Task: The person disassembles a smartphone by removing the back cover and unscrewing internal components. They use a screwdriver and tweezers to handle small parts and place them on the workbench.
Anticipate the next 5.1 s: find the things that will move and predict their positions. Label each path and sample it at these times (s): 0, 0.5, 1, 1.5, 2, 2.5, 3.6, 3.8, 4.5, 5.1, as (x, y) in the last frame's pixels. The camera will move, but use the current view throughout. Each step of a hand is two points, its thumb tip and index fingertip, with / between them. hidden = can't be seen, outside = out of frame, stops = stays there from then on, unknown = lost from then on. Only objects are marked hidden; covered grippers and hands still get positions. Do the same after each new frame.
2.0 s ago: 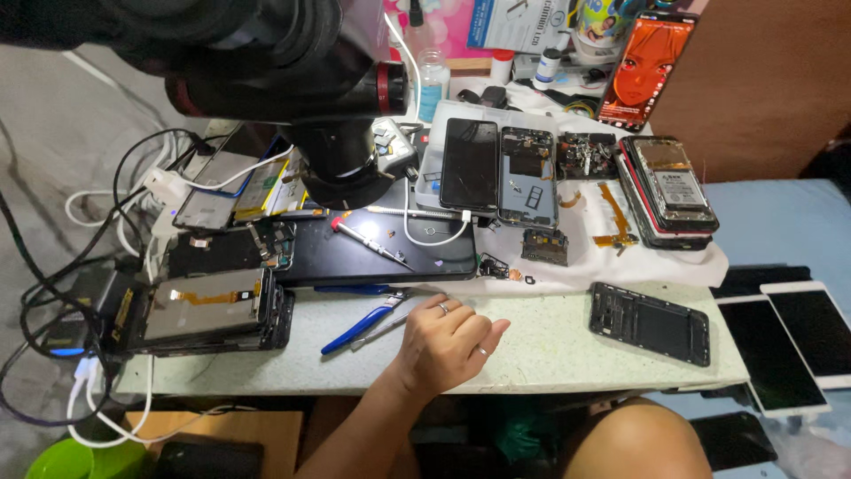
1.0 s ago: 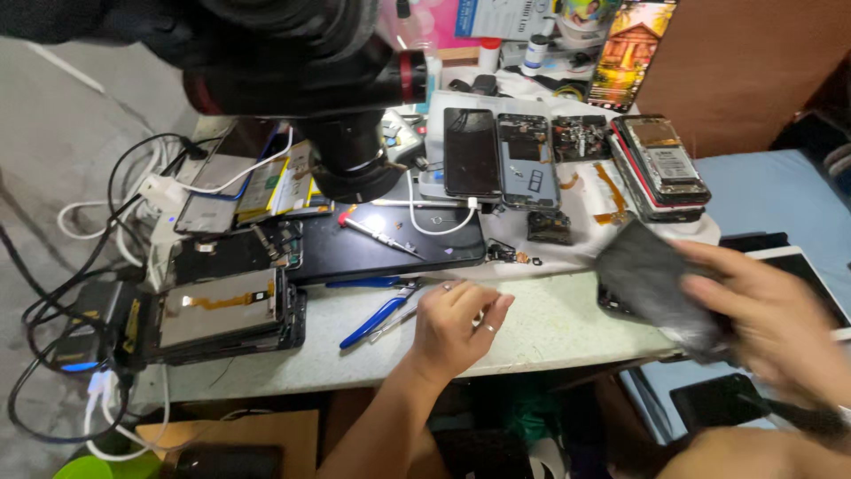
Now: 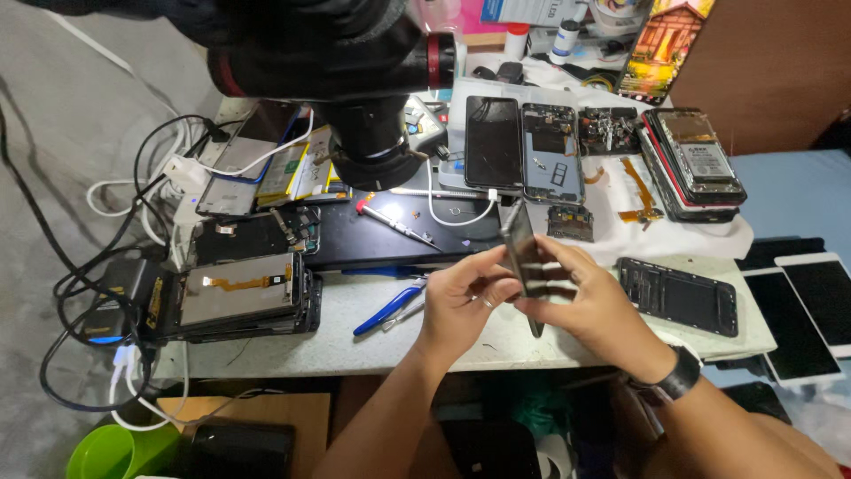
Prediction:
dark Kata smartphone: (524, 263) (547, 265) (570, 254) (553, 272) (488, 248) (492, 251) (517, 294) (516, 296) (512, 298) (509, 299)
dark gray phone back cover: hidden (548, 265) (570, 254) (553, 272) (492, 248) (496, 252) (517, 295) (516, 297) (512, 303) (508, 303)
empty black phone frame: (677, 297) (677, 297) (677, 297) (677, 297) (674, 289) (683, 272) (674, 277) stops
left hand: (515, 283)/(509, 249) (542, 307)/(536, 283) (547, 323)/(536, 277) (543, 336)/(522, 264) (493, 317)/(476, 261) (490, 322)/(475, 268) (490, 334)/(503, 270) (485, 328)/(500, 267) (477, 308)/(475, 290) (475, 306)/(467, 297)
right hand: (527, 308)/(532, 245) (553, 288)/(530, 251) (575, 289)/(546, 227) (549, 316)/(537, 243) (678, 324)/(675, 271) (700, 302)/(685, 276) (564, 321)/(560, 260) (562, 322)/(559, 265) (557, 316)/(558, 285) (559, 313)/(562, 285)

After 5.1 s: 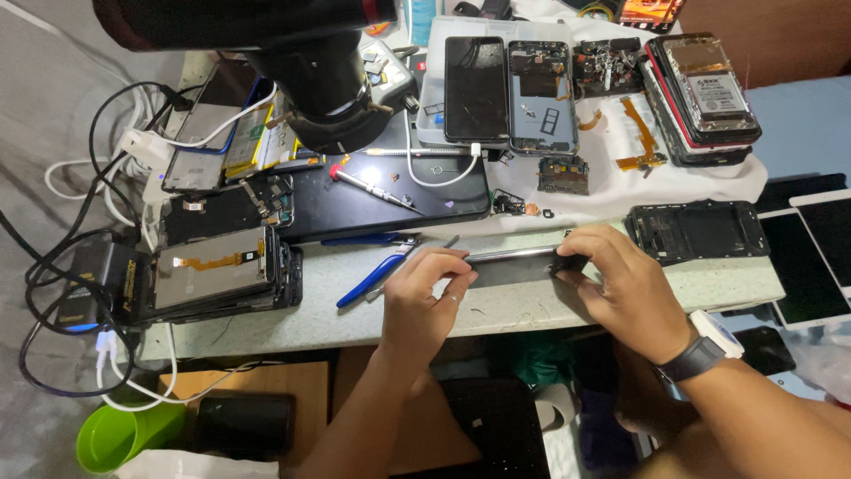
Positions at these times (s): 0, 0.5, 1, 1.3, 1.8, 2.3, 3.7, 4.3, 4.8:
left hand: (471, 275)/(462, 266) (471, 269)/(462, 263) (478, 264)/(468, 255) (479, 265)/(469, 256) (481, 265)/(470, 259) (481, 270)/(470, 265) (406, 255)/(393, 254) (412, 269)/(414, 258) (419, 283)/(430, 256)
right hand: (564, 277)/(567, 246) (565, 279)/(566, 249) (570, 283)/(563, 250) (533, 286)/(528, 254) (531, 285)/(527, 256) (528, 285)/(529, 259) (498, 302)/(486, 265) stops

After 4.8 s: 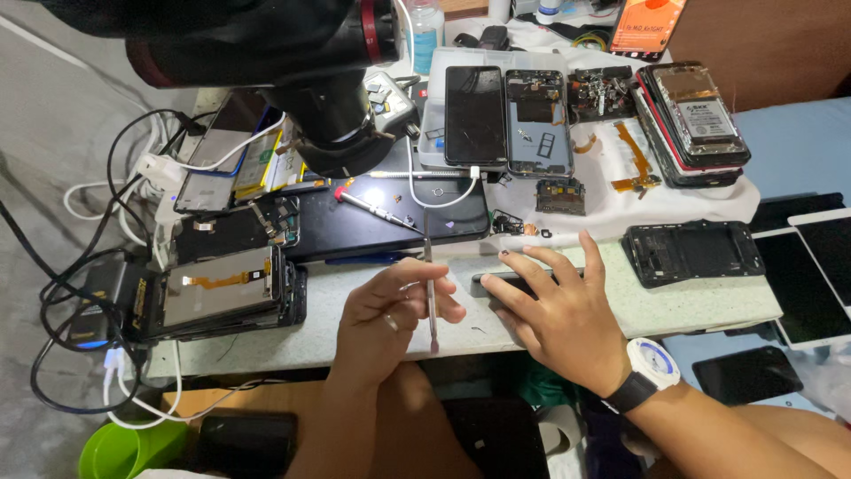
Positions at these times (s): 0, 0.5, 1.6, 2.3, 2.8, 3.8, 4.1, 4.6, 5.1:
dark gray phone back cover: (519, 283) (519, 283) (522, 286) (509, 290) (502, 288) (509, 286) stops
thin metal pry tool: (431, 286) (400, 279) (416, 264) (446, 321) (440, 273) (456, 253) (470, 252) (483, 264) (483, 248)
left hand: (425, 298)/(435, 271) (410, 278)/(427, 269) (429, 256)/(433, 256) (479, 300)/(465, 293) (462, 268)/(458, 266) (488, 264)/(482, 258) (498, 262)/(491, 255) (506, 270)/(501, 264) (508, 256)/(504, 249)
right hand: (503, 314)/(487, 278) (503, 311)/(488, 277) (501, 311)/(490, 276) (502, 311)/(497, 279) (523, 295)/(510, 274) (536, 300)/(520, 271) (535, 291)/(530, 260) (531, 293)/(538, 271) (536, 293)/(536, 272)

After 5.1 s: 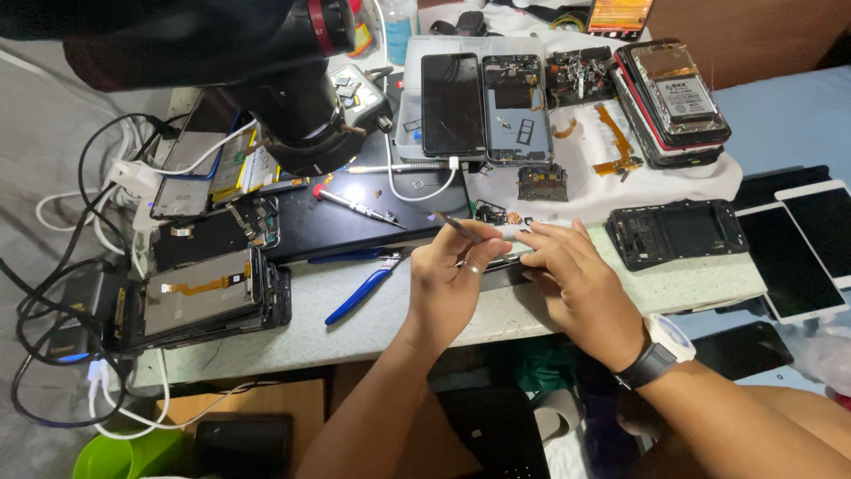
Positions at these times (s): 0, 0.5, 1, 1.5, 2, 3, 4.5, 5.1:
dark Kata smartphone: (508, 269) (519, 267) (538, 270) (548, 269) (511, 263) (466, 237) (453, 231) (457, 233)
dark gray phone back cover: (508, 274) (521, 273) (542, 273) (554, 272) (518, 279) (522, 293) (539, 303) (691, 243)
thin metal pry tool: (469, 236) (477, 237) (530, 226) (541, 222) (460, 252) (387, 249) (377, 256) (380, 256)
left hand: (501, 243)/(496, 236) (510, 244)/(504, 238) (546, 233)/(535, 225) (557, 230)/(544, 228) (476, 261)/(465, 241) (422, 245)/(422, 245) (408, 245)/(408, 244) (412, 245)/(412, 245)
right hand: (531, 280)/(530, 258) (553, 276)/(561, 244) (568, 271)/(568, 238) (563, 273)/(567, 239) (574, 278)/(576, 259) (582, 292)/(587, 280) (542, 330)/(536, 275) (696, 278)/(673, 219)

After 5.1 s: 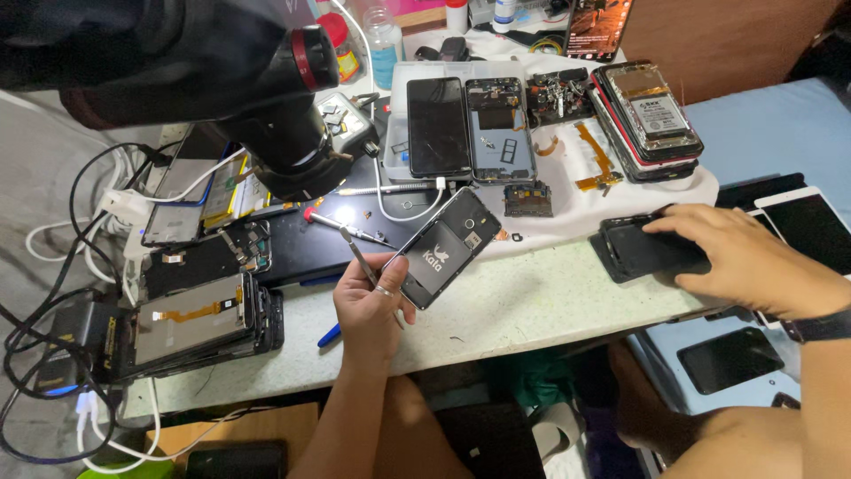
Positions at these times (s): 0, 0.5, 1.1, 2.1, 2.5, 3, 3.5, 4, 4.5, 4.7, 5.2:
dark Kata smartphone: (443, 247) (450, 250) (455, 253) (506, 250) (501, 254) (500, 251) (499, 251) (505, 249) (530, 230) (545, 215) (538, 216)
black Kata battery: (435, 257) (441, 259) (446, 261) (505, 266) (500, 270) (501, 267) (499, 266) (504, 264) (528, 245) (541, 230) (535, 228)
thin metal pry tool: (368, 273) (375, 272) (376, 273) (405, 279) (445, 242) (464, 260) (460, 255) (454, 228) (472, 265) (460, 255) (464, 254)
left hand: (399, 261)/(399, 261) (405, 260)/(406, 261) (400, 258)/(406, 262) (412, 264)/(441, 266) (463, 237)/(473, 229) (493, 255)/(488, 249) (490, 250)/(481, 243) (480, 235)/(484, 222) (466, 265)/(483, 242) (471, 261)/(481, 239) (486, 260)/(479, 247)
right hand: (673, 282)/(648, 227) (664, 280)/(646, 221) (610, 256)/(615, 215) (534, 237)/(521, 219) (531, 240)/(516, 224) (532, 239)/(516, 222) (530, 238)/(516, 220) (536, 235)/(520, 219) (566, 222)/(552, 205) (581, 206)/(569, 190) (576, 205)/(562, 187)

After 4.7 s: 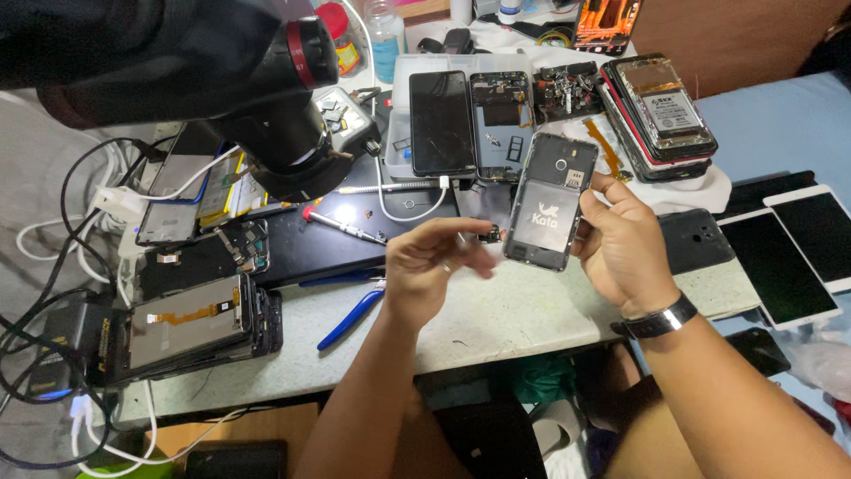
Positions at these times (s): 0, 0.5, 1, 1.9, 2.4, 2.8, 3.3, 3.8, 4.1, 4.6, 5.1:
dark Kata smartphone: (549, 202) (543, 202) (541, 204) (541, 215) (550, 220) (554, 221) (546, 228) (536, 241) (540, 242) (522, 301) (520, 298)
black Kata battery: (545, 217) (538, 216) (535, 217) (537, 228) (545, 232) (549, 229) (542, 225) (522, 242) (480, 225) (461, 208) (496, 229)
thin metal pry tool: (461, 242) (465, 240) (474, 246) (491, 279) (503, 314) (527, 335) (517, 323) (459, 293) (387, 238) (386, 270) (438, 298)
left hand: (473, 249)/(483, 225) (487, 247)/(480, 234) (503, 252)/(490, 241) (521, 277)/(501, 266) (536, 300)/(520, 298) (556, 309)/(524, 315) (541, 297)/(515, 305) (486, 277)/(469, 271) (386, 237)/(390, 227) (402, 263)/(391, 246) (469, 288)/(453, 281)
right hand: (587, 193)/(575, 176) (582, 192)/(568, 173) (579, 191)/(566, 172) (578, 190)/(541, 184) (582, 186)/(528, 190) (593, 185)/(527, 192) (577, 194)/(520, 199) (565, 203)/(510, 214) (560, 211)/(521, 215) (519, 288)/(507, 258) (538, 229)/(523, 212)

